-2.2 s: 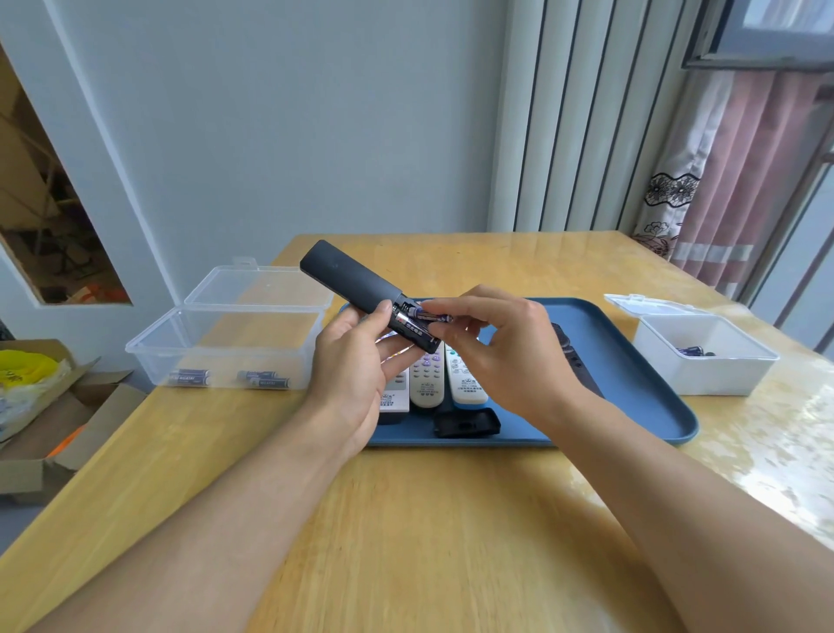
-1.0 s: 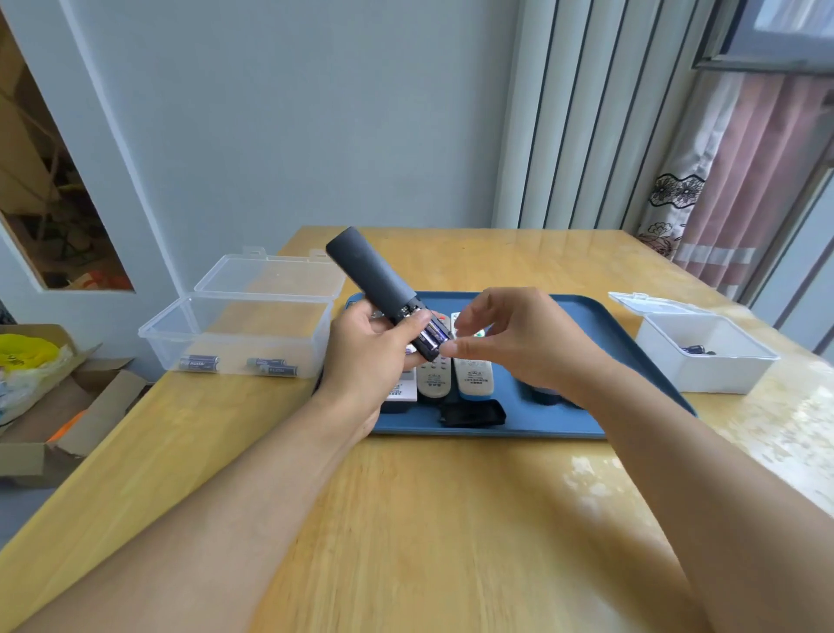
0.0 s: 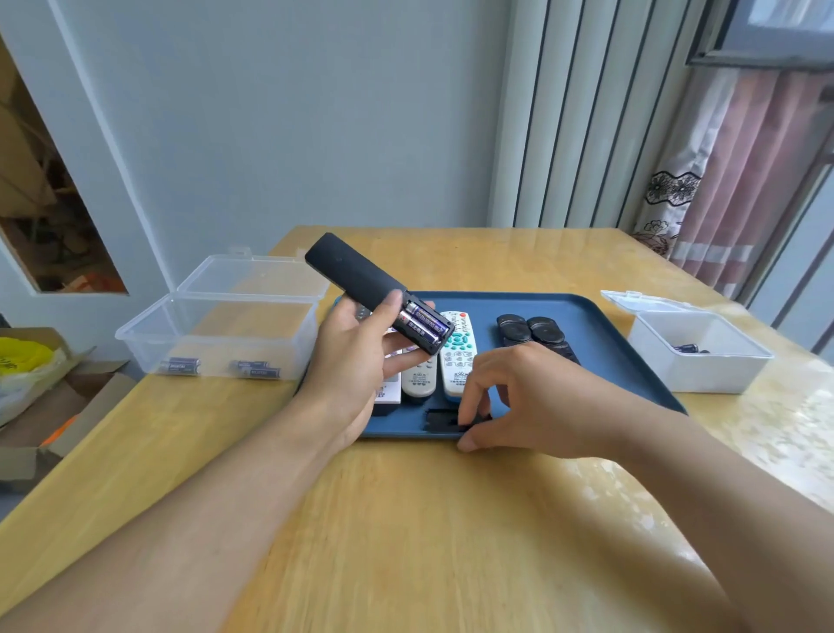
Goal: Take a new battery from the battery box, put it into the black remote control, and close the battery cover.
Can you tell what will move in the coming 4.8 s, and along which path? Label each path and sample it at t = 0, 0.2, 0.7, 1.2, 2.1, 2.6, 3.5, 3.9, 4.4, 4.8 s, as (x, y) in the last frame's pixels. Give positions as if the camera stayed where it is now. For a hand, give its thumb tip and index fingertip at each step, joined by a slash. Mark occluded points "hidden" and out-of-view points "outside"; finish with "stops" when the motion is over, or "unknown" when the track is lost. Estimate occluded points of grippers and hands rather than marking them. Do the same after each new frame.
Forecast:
flat black remote control: (379, 292) (370, 291) (403, 297) (389, 290) (399, 302) (512, 276) (496, 356) stops
short black battery cover: (452, 420) (434, 378) (449, 340) (440, 323) (443, 329) hidden hidden hidden hidden hidden
rounded black remote control: (515, 333) (515, 333) (515, 333) (515, 333) (515, 333) (515, 333) (515, 333) (515, 333) (527, 364) (529, 366)
left hand: (399, 293)/(406, 292) (387, 293)/(400, 291) (445, 324)/(433, 305) (424, 314)/(421, 303) (426, 321)/(343, 251) (457, 348)/(439, 289) (473, 400)/(482, 353) (477, 398)/(480, 351) (492, 405)/(502, 372) (493, 404)/(503, 372)
right hand: (456, 444)/(462, 422) (444, 380)/(455, 374) (465, 333)/(470, 337) (465, 322)/(457, 341) (466, 332)/(450, 342) (547, 266)/(553, 250) (497, 388)/(477, 386) (512, 347)/(502, 350) (498, 379)/(558, 385) (513, 389)/(556, 390)

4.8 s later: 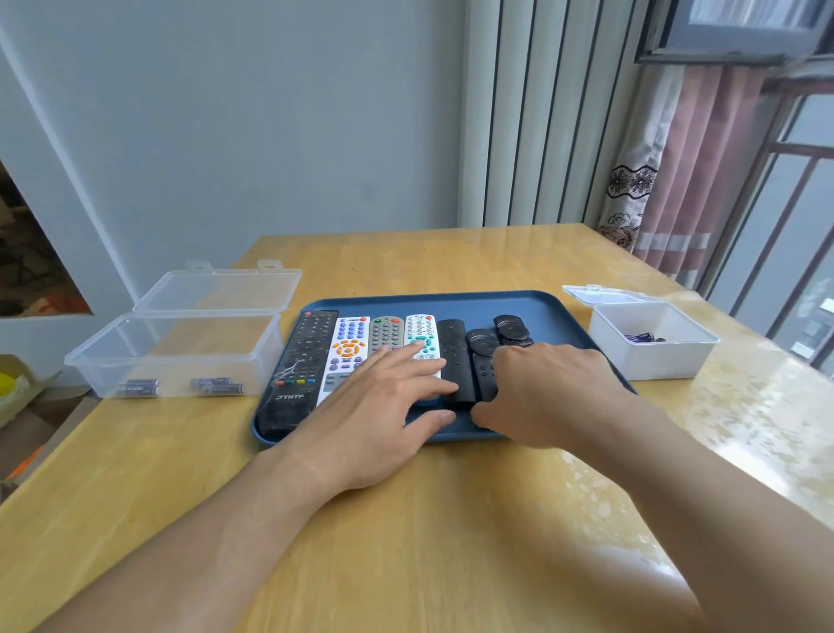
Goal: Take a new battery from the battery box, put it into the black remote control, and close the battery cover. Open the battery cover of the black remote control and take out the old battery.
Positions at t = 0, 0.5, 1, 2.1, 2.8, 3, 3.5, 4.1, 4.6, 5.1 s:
rounded black remote control: (486, 365) (450, 267) (360, 300) (357, 316) (297, 326) (318, 336) (362, 332) (362, 323) (377, 328) (377, 327)
long black battery cover: hidden hidden (406, 313) (408, 325) (420, 408) (408, 421) stops
red battery: hidden hidden hidden hidden (346, 368) (363, 367) (400, 376) (399, 365) (407, 376) (406, 372)
red battery: hidden hidden hidden hidden (334, 372) (352, 371) (387, 377) (386, 366) (399, 375) (403, 387)
left hand: (454, 405)/(465, 373) (440, 358)/(430, 325) (393, 316)/(385, 306) (359, 301)/(379, 308) (294, 284)/(333, 303) (310, 296)/(351, 303) (355, 296)/(406, 302) (365, 303)/(418, 307) (392, 312)/(422, 303) (394, 312)/(420, 299)
right hand: (474, 389)/(513, 387) (476, 284)/(501, 298) (428, 306)/(425, 330) (430, 331)/(451, 328) (436, 418)/(448, 398) (421, 429)/(446, 403) (389, 423)/(373, 359) (393, 405)/(386, 351) (404, 411)/(403, 355) (398, 364)/(413, 351)

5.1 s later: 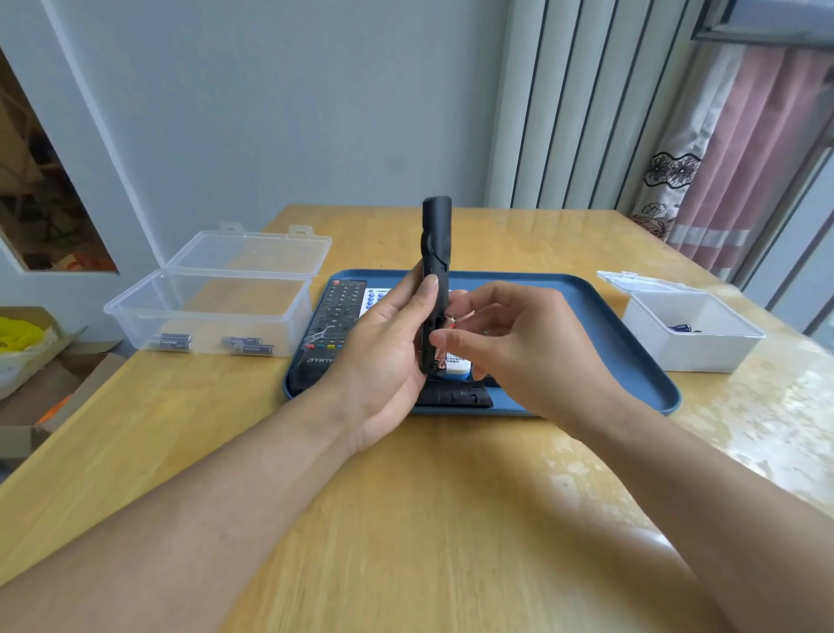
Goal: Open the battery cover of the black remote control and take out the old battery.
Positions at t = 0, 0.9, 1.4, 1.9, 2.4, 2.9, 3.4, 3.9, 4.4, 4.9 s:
rounded black remote control: (435, 286) (432, 302) (433, 301) (426, 299) (418, 291) (422, 291) (409, 296) (446, 364) (431, 418) (431, 418)
left hand: (434, 281)/(459, 270) (429, 276)/(464, 296) (430, 286)/(456, 306) (420, 278)/(453, 290) (409, 279)/(437, 281) (408, 281)/(437, 275) (397, 285)/(425, 288) (382, 274)/(368, 254) (240, 242)/(257, 216) (87, 254)/(119, 239)
right hand: (436, 334)/(451, 322) (420, 370)/(411, 360) (438, 371)/(426, 369) (429, 359)/(415, 350) (579, 240)/(568, 246) (671, 316)/(650, 309) (427, 369)/(414, 323) (460, 418)/(452, 396) (342, 293)/(328, 289) (256, 336)/(235, 327)

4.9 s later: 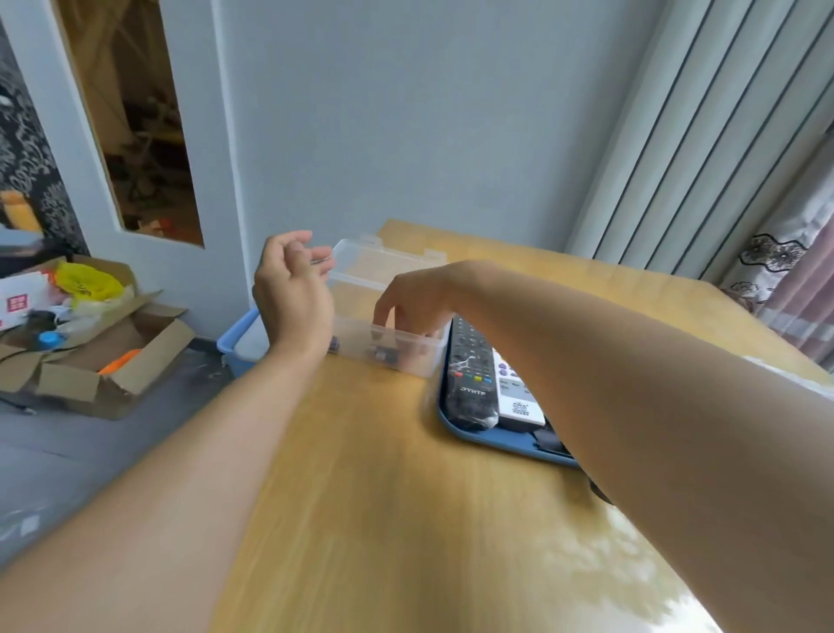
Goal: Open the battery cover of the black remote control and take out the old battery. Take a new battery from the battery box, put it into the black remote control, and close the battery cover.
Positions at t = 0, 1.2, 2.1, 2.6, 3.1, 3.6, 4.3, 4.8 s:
rounded black remote control: (598, 489) (635, 433) (627, 344) (643, 354) (606, 339) (569, 336) (585, 342) (584, 344)
purple battery: hidden (682, 364) (684, 371) (635, 414) (601, 384) (599, 373) (616, 390) (617, 388)
purple battery: hidden (721, 405) (770, 395) (719, 401) (711, 401) (670, 372) (669, 367) (650, 376)
left hand: (285, 252)/(311, 242) (673, 433)/(598, 420) (620, 341)/(638, 359) (646, 366)/(660, 376) (607, 346)/(622, 348) (596, 349)/(589, 346) (617, 361)/(601, 356) (623, 366)/(612, 360)
right hand: (398, 351)/(374, 336) (683, 365)/(675, 357) (695, 366)/(705, 359) (630, 409)/(653, 383) (691, 373)/(689, 357) (660, 376)/(666, 321) (655, 384)/(662, 353) (646, 388)/(658, 377)

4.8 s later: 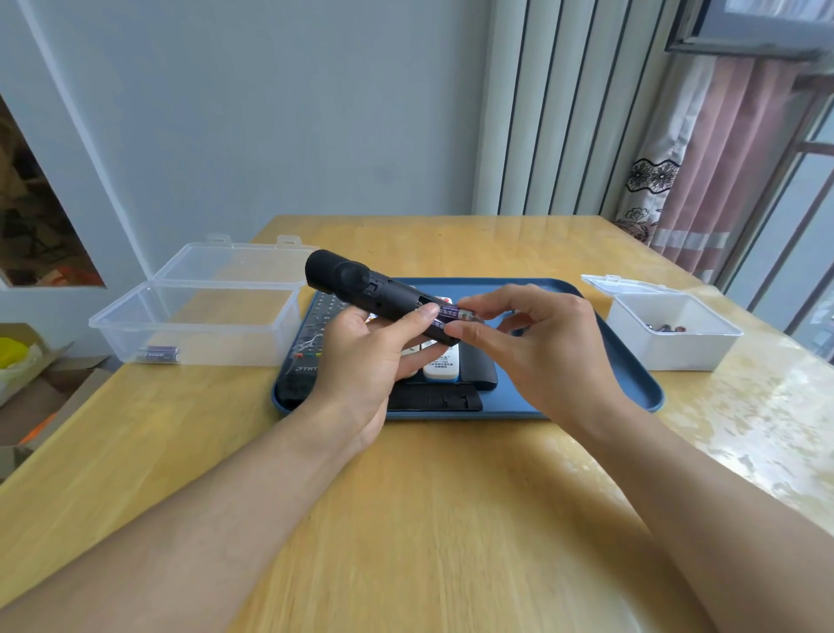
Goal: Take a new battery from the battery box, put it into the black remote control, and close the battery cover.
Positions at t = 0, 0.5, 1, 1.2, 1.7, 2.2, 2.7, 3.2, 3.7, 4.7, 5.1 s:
rounded black remote control: (383, 296) (384, 287) (386, 290) (365, 279) (359, 280) (383, 286) (391, 294) (396, 290) (394, 286) (512, 336) (507, 342)
long black battery cover: (433, 398) (433, 398) (433, 398) (433, 398) (424, 400) (450, 308) (426, 306) (424, 300) (420, 293) hidden hidden
purple battery: (437, 332) (431, 330) (437, 336) (420, 314) (416, 308) hidden hidden hidden hidden hidden hidden
purple battery: (455, 313) (441, 313) (442, 323) (425, 304) (421, 297) hidden hidden hidden hidden hidden hidden
left hand: (433, 309)/(427, 306) (427, 306)/(421, 299) (431, 312)/(427, 304) (412, 300)/(409, 295) (407, 291)/(400, 288) (407, 271)/(420, 287) (400, 288)/(426, 301) (397, 285)/(371, 265) (393, 283)/(338, 231) (433, 362)/(435, 319) (436, 364)/(436, 318)
right hand: (454, 326)/(462, 312) (456, 329)/(459, 314) (455, 330)/(473, 323) (439, 374)/(444, 356) (425, 420)/(436, 402) (464, 304)/(464, 310) (465, 301)/(462, 302) (462, 308)/(446, 329) (468, 302)/(446, 324) (548, 366)/(545, 368) (506, 372)/(504, 372)

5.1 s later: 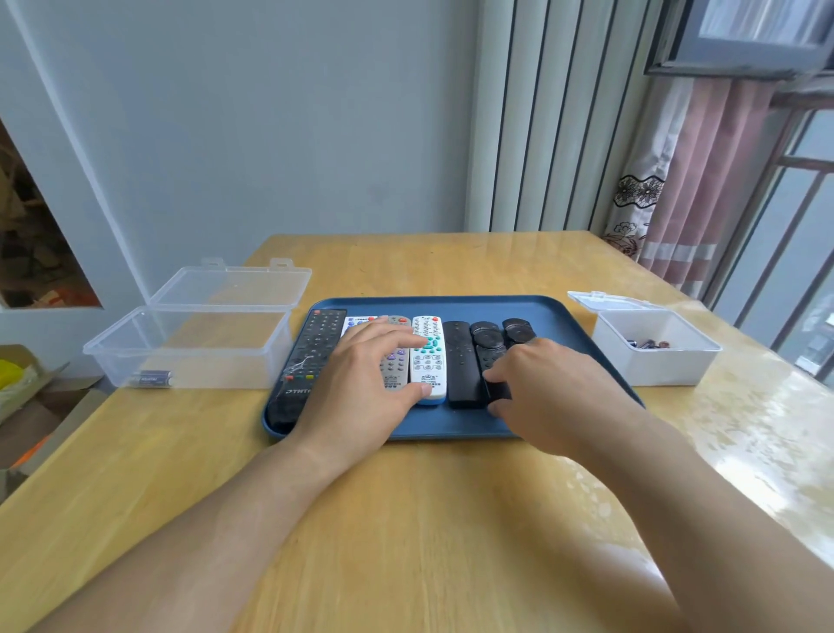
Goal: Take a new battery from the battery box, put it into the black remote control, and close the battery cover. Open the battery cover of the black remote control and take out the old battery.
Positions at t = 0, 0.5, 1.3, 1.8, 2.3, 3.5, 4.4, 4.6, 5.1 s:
rounded black remote control: (520, 333) (533, 347) (439, 285) (387, 318) (383, 320) (363, 353) (385, 326) stops
long black battery cover: hidden hidden (471, 298) (425, 324) (423, 327) (544, 331) (555, 367) (558, 377) (558, 377)
left hand: (423, 384)/(424, 339) (421, 376)/(422, 336) (426, 331)/(419, 322) (415, 328)/(413, 319) (408, 326)/(406, 318) (345, 299)/(391, 323) (384, 312)/(414, 304) (386, 310)/(418, 303) (395, 317)/(422, 310)
right hand: (493, 391)/(490, 391) (519, 353)/(540, 370) (481, 308)/(485, 273) (455, 329)/(442, 333) (449, 328)/(445, 327) (552, 335)/(517, 313) (447, 349)/(440, 341) (406, 387)/(392, 353) (395, 390)/(398, 358)

